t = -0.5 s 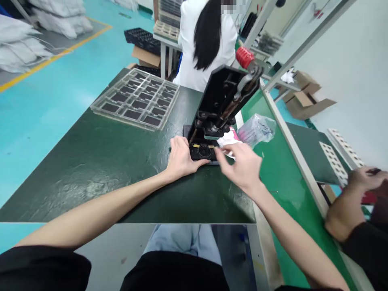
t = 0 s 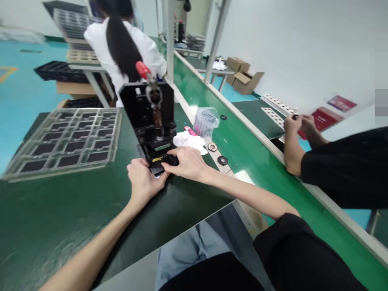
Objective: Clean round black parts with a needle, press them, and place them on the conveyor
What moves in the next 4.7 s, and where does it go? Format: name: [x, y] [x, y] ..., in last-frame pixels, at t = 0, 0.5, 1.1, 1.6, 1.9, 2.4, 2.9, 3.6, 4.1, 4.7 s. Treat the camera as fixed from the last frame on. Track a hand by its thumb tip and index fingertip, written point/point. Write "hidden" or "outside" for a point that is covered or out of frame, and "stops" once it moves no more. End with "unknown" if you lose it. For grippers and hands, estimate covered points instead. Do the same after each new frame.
thin metal needle: [231, 173] [231, 173] [231, 173] [233, 171] [235, 170] [253, 170] [188, 155] [181, 150] [206, 173] [200, 180]
round black part: [172, 160] [268, 136] [265, 137] hidden hidden hidden hidden hidden hidden hidden
round black part: [222, 160] [222, 160] [229, 153] [206, 176] [190, 192] [187, 193] [190, 192] stops
left hand: [166, 168]/[147, 167] [170, 171]/[159, 168] [178, 183]/[180, 181] [195, 198]/[196, 180] [192, 200]/[197, 196] [192, 201]/[189, 185] [196, 199]/[193, 182] stops
right hand: [163, 166]/[168, 157] [259, 127]/[260, 135] [227, 153]/[227, 154] [202, 195]/[194, 186] [238, 179]/[240, 168] [238, 174]/[236, 175] [180, 159]/[179, 160] [174, 150]/[179, 155] [196, 180]/[195, 182] [194, 184]/[195, 188]

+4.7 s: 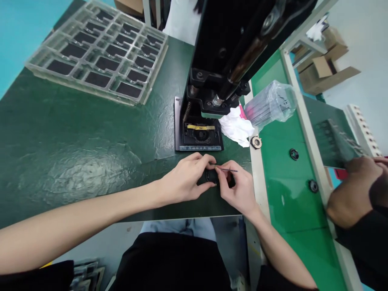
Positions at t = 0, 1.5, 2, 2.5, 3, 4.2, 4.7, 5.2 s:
thin metal needle: [227, 170] [236, 164] [231, 168] [230, 170] [238, 169] [237, 167] [244, 164] [216, 128]
right hand: [219, 170]/[217, 175] [244, 165]/[250, 146] [230, 171]/[229, 162] [229, 171]/[226, 163] [232, 171]/[248, 159] [229, 166]/[229, 171] [233, 161]/[232, 164] [207, 124]/[206, 127]

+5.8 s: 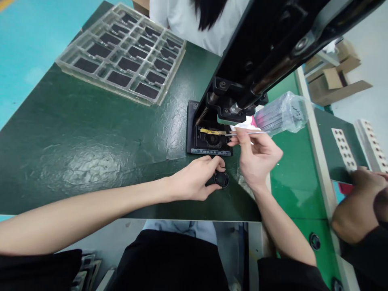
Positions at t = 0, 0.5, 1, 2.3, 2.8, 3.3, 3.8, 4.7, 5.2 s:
thin metal needle: [246, 133] [241, 170] [233, 171] hidden hidden hidden hidden hidden hidden
round black part: [221, 179] [221, 179] [218, 178] [221, 170] [212, 136] [210, 137] [212, 137] [212, 137] [209, 131]
round black part: [315, 241] [315, 241] [315, 241] [315, 241] [302, 209] [266, 195] stops
left hand: [219, 188]/[223, 172] [219, 187]/[223, 169] [217, 185]/[222, 168] [222, 177]/[218, 156] [210, 141]/[206, 127] [211, 144]/[208, 132] [211, 148]/[195, 127] [210, 149]/[190, 128] [212, 164]/[205, 172]
right hand: [237, 132]/[234, 138] [234, 170]/[232, 176] [229, 171]/[227, 178] [316, 241]/[305, 237] [288, 214]/[294, 203] [282, 205]/[283, 200] unknown

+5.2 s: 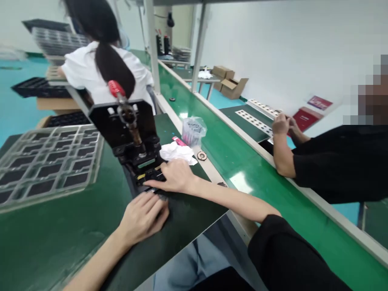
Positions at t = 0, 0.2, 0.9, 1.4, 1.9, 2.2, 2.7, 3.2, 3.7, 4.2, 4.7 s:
thin metal needle: hidden hidden hidden hidden hidden [189, 166] [160, 168] [161, 169] [157, 173] [195, 177] [199, 182]
round black part: [153, 175] [152, 175] [247, 142] [251, 142] [251, 142] [251, 142] hidden hidden hidden hidden hidden
round black part with brass ring: [202, 156] [202, 156] [202, 156] [202, 156] [195, 175] [185, 185] [185, 185] [185, 185] [185, 187] [185, 188] [185, 203]
left hand: [165, 201]/[162, 212] [165, 204]/[163, 213] [168, 202]/[164, 209] [168, 203]/[165, 211] [173, 202]/[170, 203] [177, 204]/[179, 193] [184, 212]/[189, 195] [183, 212]/[188, 198] [183, 214]/[188, 199] [180, 209]/[185, 192] [184, 213]/[184, 192]
right hand: [143, 185]/[165, 174] [138, 182]/[160, 171] [240, 139]/[245, 140] [210, 158]/[214, 153] [193, 170]/[202, 179] [178, 167]/[180, 172] [154, 170]/[157, 173] [153, 170]/[156, 175] [152, 171]/[156, 179] [197, 180]/[191, 182] [191, 186]/[191, 190]

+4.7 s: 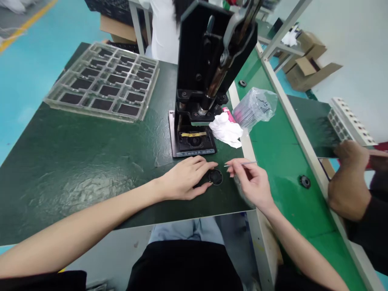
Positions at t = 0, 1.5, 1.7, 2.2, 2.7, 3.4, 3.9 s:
thin metal needle: [240, 164] [229, 169] [269, 170] [234, 171] [230, 171] stops
right hand: [231, 164]/[226, 167] [228, 168]/[226, 174] [255, 165]/[250, 152] [236, 174]/[231, 165] [234, 175]/[225, 168] [225, 176]/[225, 174] [227, 170]/[229, 178]

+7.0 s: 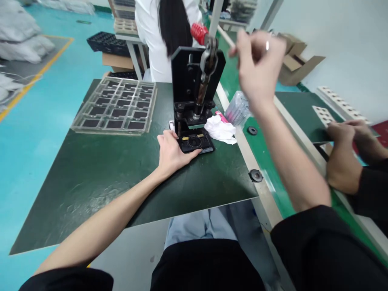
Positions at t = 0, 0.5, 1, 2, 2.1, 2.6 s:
thin metal needle: hidden hidden hidden [227, 145] [227, 143] [204, 136]
round black part with brass ring: [195, 141] [201, 138] [227, 138] [297, 138] stops
round black part: [252, 130] [252, 130] [252, 130] [213, 172] [212, 172] [215, 177]
left hand: [198, 150]/[178, 141] [207, 173]/[210, 175] [208, 171]/[210, 172] [212, 177]/[216, 163] [213, 177]/[215, 166] [217, 185]/[217, 165]
right hand: [239, 30]/[228, 61] [193, 139]/[205, 137] [302, 131]/[316, 133] [217, 149]/[219, 154] [226, 129]/[217, 145] [198, 134]/[202, 140]

